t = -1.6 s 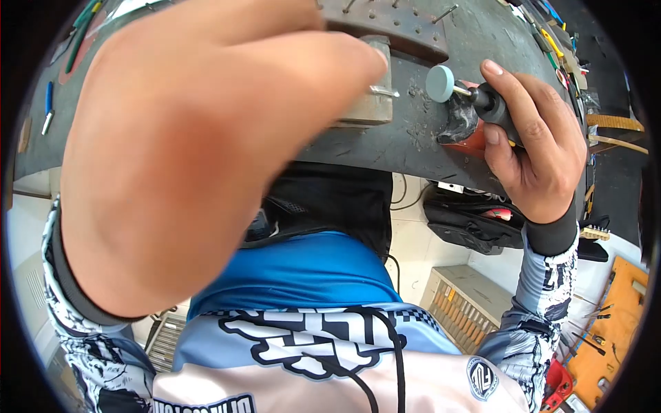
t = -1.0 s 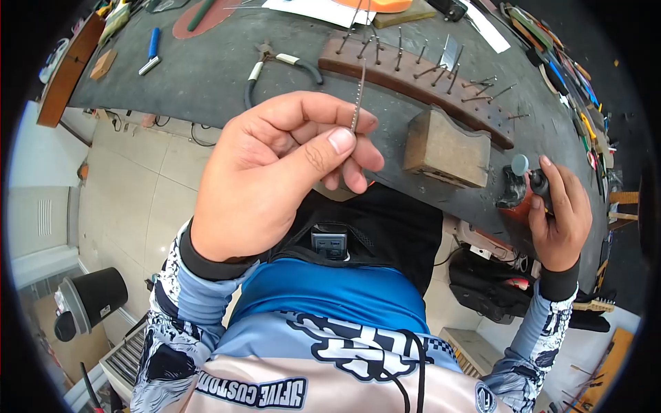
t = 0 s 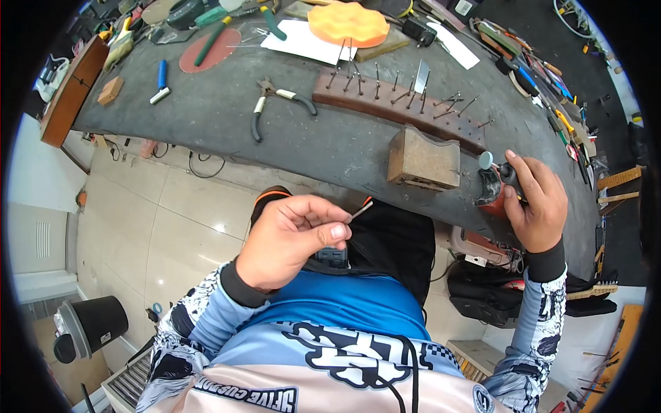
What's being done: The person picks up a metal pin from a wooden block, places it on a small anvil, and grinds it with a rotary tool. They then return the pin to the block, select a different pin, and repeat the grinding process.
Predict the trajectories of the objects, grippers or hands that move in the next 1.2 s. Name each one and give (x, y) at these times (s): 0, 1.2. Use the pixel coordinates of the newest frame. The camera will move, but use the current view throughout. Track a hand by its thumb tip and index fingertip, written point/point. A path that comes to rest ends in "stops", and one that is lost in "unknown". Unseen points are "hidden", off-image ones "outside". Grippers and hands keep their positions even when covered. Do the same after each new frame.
thin metal pin: (359, 212) (456, 177)
left hand: (340, 228)/(345, 216) (433, 169)/(437, 164)
right hand: (512, 186)/(511, 149) (508, 188)/(518, 167)

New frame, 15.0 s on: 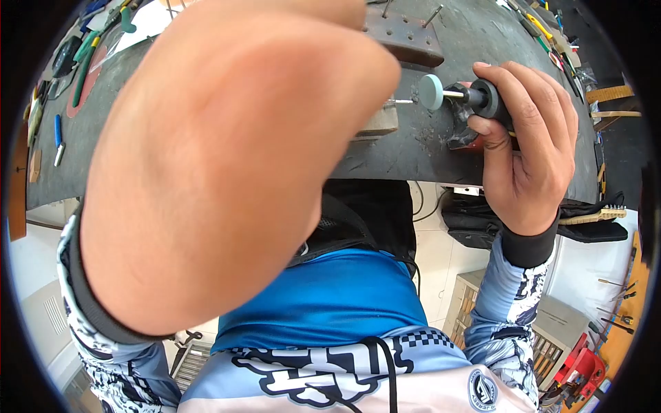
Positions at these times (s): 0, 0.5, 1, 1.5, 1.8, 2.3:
thin metal pin: hidden (304, 21) (357, 48) (324, 108) (337, 112) (351, 111)
rotary tool with grinding wheel: (489, 100) (511, 91) (512, 96) (509, 97) stops
right hand: (479, 112)/(484, 70) (496, 102)/(513, 59) (501, 109)/(518, 66) (497, 110)/(514, 66) (503, 113)/(511, 66) (503, 113)/(511, 68)

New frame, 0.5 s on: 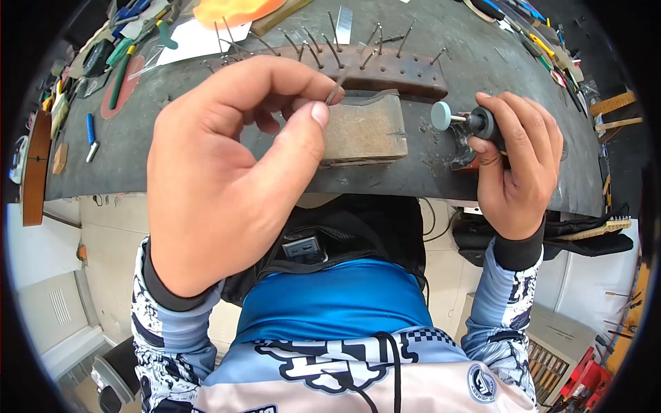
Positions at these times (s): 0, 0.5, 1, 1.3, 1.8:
thin metal pin: (335, 92) (367, 110) (346, 146) (354, 149) (362, 149)
left hand: (309, 116)/(317, 99) (357, 142)/(359, 123) (304, 154)/(308, 140) (302, 154)/(320, 143) (313, 141)/(330, 136)

